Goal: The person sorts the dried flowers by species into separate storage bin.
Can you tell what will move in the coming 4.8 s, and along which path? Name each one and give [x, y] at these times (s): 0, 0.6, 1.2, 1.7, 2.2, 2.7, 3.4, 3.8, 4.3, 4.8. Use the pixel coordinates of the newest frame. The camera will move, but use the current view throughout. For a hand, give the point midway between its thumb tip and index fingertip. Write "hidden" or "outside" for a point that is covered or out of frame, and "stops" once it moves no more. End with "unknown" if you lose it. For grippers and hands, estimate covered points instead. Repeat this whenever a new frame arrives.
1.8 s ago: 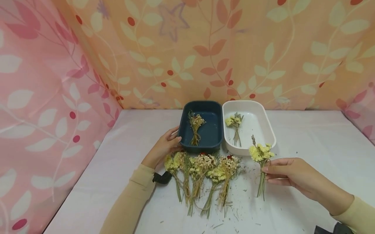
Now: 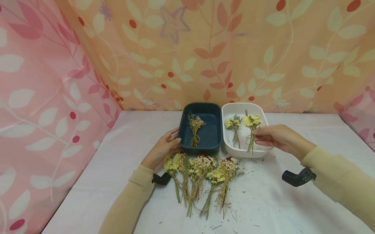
yellow dried flower bunch: [252, 129] [249, 125] [244, 127] [241, 128] [241, 130] stops
right hand: [252, 133] [249, 129] [243, 130] [240, 132] [240, 135] [240, 136] [242, 136] [244, 132] [243, 147] [242, 166]

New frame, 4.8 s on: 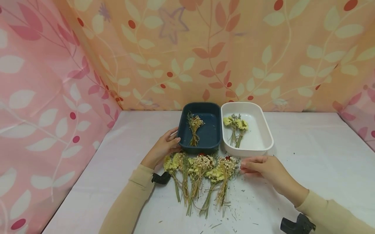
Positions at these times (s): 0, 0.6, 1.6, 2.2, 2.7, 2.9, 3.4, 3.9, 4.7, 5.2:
white and red dried flower bunch: [226, 177] [226, 177] [226, 177] [226, 177] [228, 177] [229, 178] [230, 177] [226, 168] [220, 145] [217, 134]
right hand: [241, 165] [233, 179] [221, 186] [221, 186] [223, 187] [225, 189] [225, 190] [222, 179] [216, 154] [215, 142]

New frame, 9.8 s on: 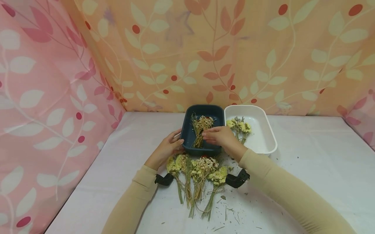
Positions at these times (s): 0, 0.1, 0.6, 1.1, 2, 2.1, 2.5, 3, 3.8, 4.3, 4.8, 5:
white and red dried flower bunch: [203, 177] [203, 177] [203, 177] [203, 177] [203, 177] [203, 177] [203, 177] [202, 176] [207, 176] [212, 178] [215, 177] [215, 172]
right hand: [203, 133] [204, 136] [206, 150] [208, 162] [206, 180] [206, 182] [204, 189] [198, 187] [201, 189] [206, 194] [210, 195] [211, 190]

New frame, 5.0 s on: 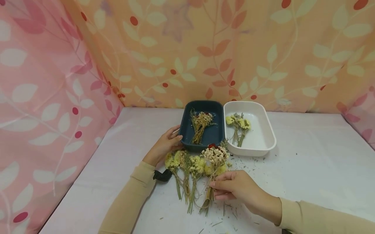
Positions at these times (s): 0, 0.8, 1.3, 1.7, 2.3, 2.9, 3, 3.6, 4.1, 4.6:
white and red dried flower bunch: [214, 169] [208, 136] [201, 127] [199, 124] [196, 123] [194, 125] stops
right hand: [209, 187] [204, 151] [198, 137] [195, 132] [191, 131] [190, 132] [189, 134] [190, 135] [192, 139] [207, 156]

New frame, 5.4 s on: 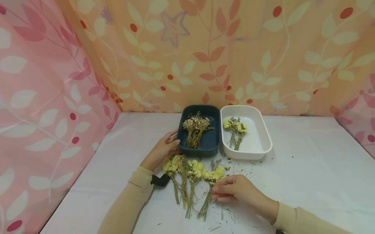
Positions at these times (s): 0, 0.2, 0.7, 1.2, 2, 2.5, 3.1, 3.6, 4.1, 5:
yellow dried flower bunch: [212, 186] [212, 186] [212, 186] [209, 188] [207, 189] [208, 183] [219, 186] [229, 171] [237, 146] [246, 126]
right hand: [211, 191] [211, 198] [210, 202] [204, 200] [198, 200] [200, 192] [213, 199] [223, 185] [234, 157] [244, 131]

